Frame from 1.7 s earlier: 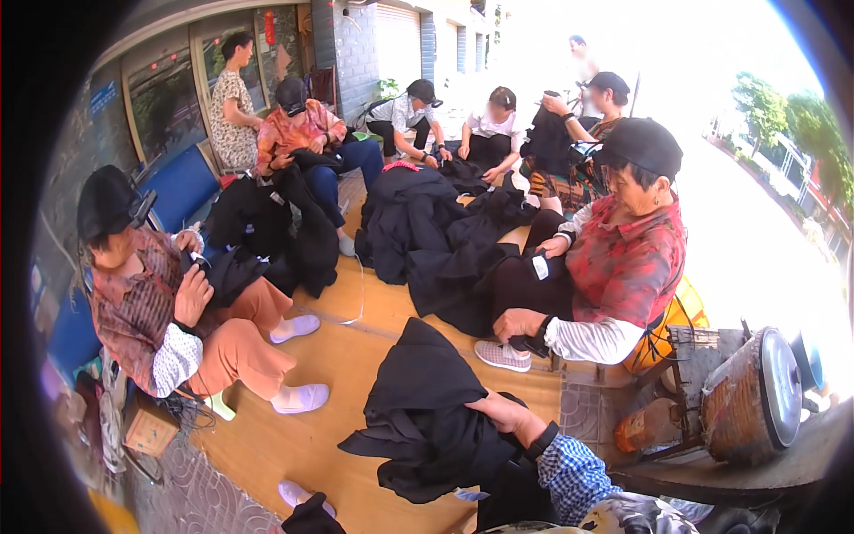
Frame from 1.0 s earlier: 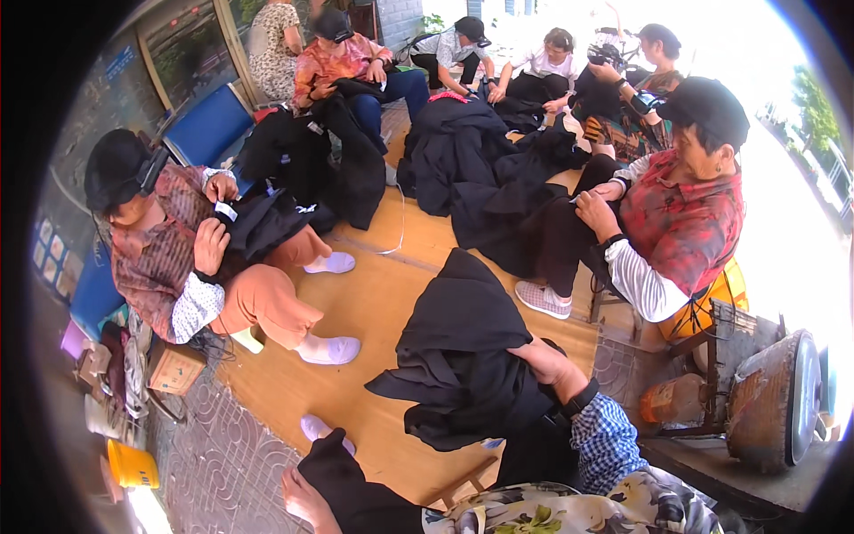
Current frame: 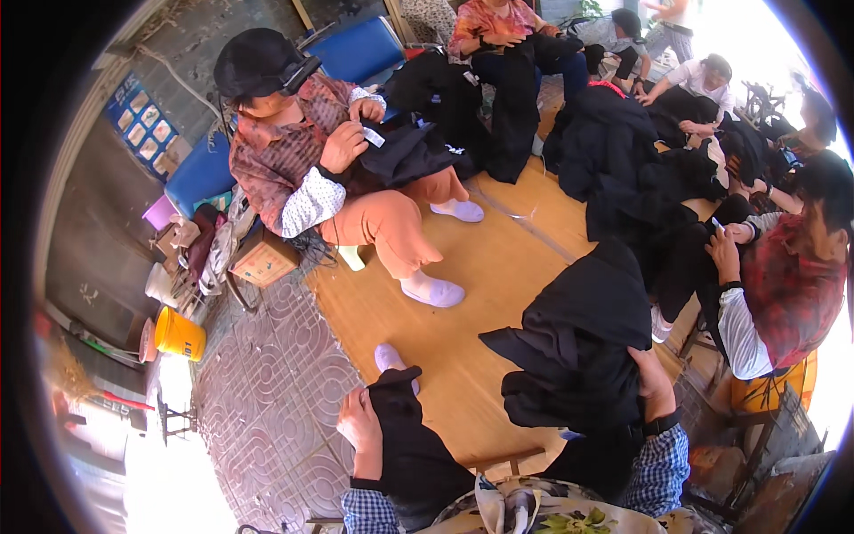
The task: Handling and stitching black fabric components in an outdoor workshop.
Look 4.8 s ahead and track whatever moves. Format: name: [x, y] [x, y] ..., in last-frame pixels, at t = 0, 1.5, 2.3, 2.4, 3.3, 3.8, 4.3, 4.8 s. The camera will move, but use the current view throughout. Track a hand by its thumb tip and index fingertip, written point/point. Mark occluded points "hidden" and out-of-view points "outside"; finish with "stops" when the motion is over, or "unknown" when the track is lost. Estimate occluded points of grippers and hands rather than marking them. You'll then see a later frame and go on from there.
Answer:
black garment with white label: [576, 344] [603, 315] [583, 320] [584, 319] [583, 319] stops
right hand: [627, 343]/[619, 326] [669, 305]/[646, 300] [644, 312]/[621, 310] [643, 313]/[621, 311] [634, 315]/[615, 311] [630, 316]/[614, 310] stops

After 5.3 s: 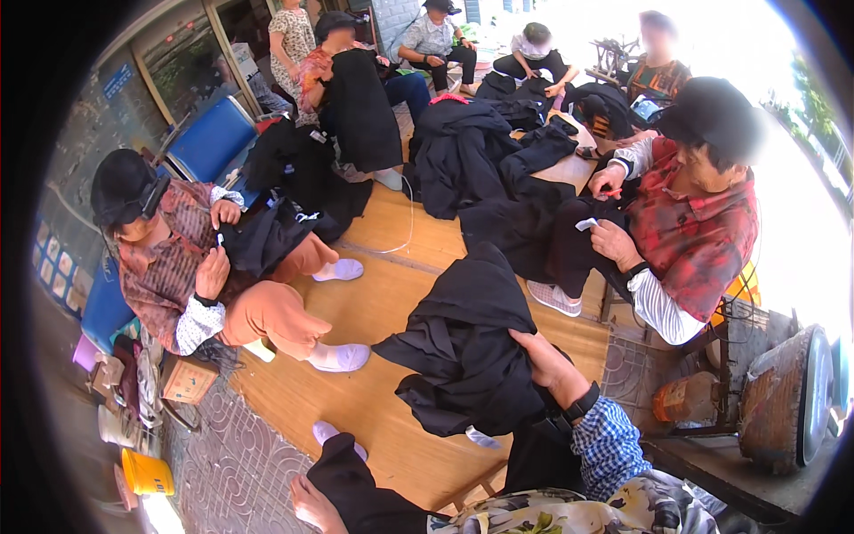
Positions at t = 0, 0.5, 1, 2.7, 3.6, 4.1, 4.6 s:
right hand: [511, 329]/[499, 322] [516, 329]/[503, 322] [514, 320]/[502, 314] [512, 301]/[496, 307] [506, 303]/[491, 309] unknown

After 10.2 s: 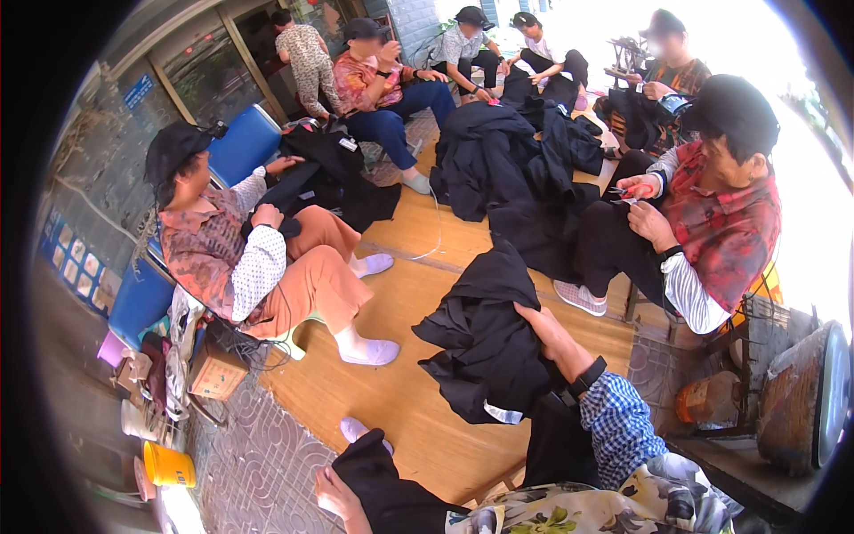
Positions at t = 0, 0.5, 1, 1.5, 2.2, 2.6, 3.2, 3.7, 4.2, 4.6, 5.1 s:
black garment with white label: [487, 336] [486, 337] [486, 343] [490, 339] [508, 323] [513, 317] [525, 213] [529, 292] [499, 345] [501, 345] [482, 341]
left hand: [330, 468]/[330, 471] [328, 466]/[330, 471] [331, 465]/[333, 469] [333, 466]/[334, 469] [339, 457]/[340, 462] [334, 461]/[335, 465] [331, 460]/[327, 459] [330, 458]/[326, 459] [330, 464]/[314, 457] [329, 462]/[319, 456] [331, 463]/[326, 462]
right hand: [518, 302]/[510, 313] [517, 300]/[509, 308] [516, 301]/[509, 305] [521, 295]/[516, 299] [551, 275]/[527, 286] [555, 272]/[534, 282] [617, 165]/[575, 175] [613, 240]/[582, 245] [563, 289]/[535, 300] [557, 291]/[531, 305] [541, 306]/[517, 316]

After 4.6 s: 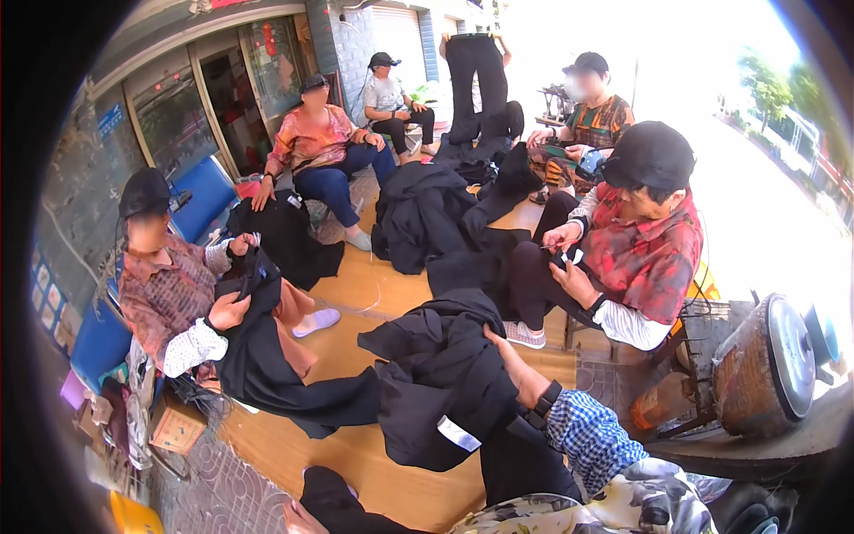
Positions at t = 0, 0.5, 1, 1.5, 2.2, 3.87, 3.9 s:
left hand: [296, 500]/[286, 495] [298, 501]/[293, 501] [298, 506]/[301, 509] [303, 505]/[303, 509] [303, 505]/[302, 508] [296, 503]/[289, 501] [295, 503]/[288, 501]
right hand: [487, 326]/[465, 341] [475, 341]/[454, 353] [479, 342]/[457, 353] [485, 339]/[461, 352] [487, 337]/[463, 349] [497, 341]/[476, 352] [497, 341]/[476, 352]

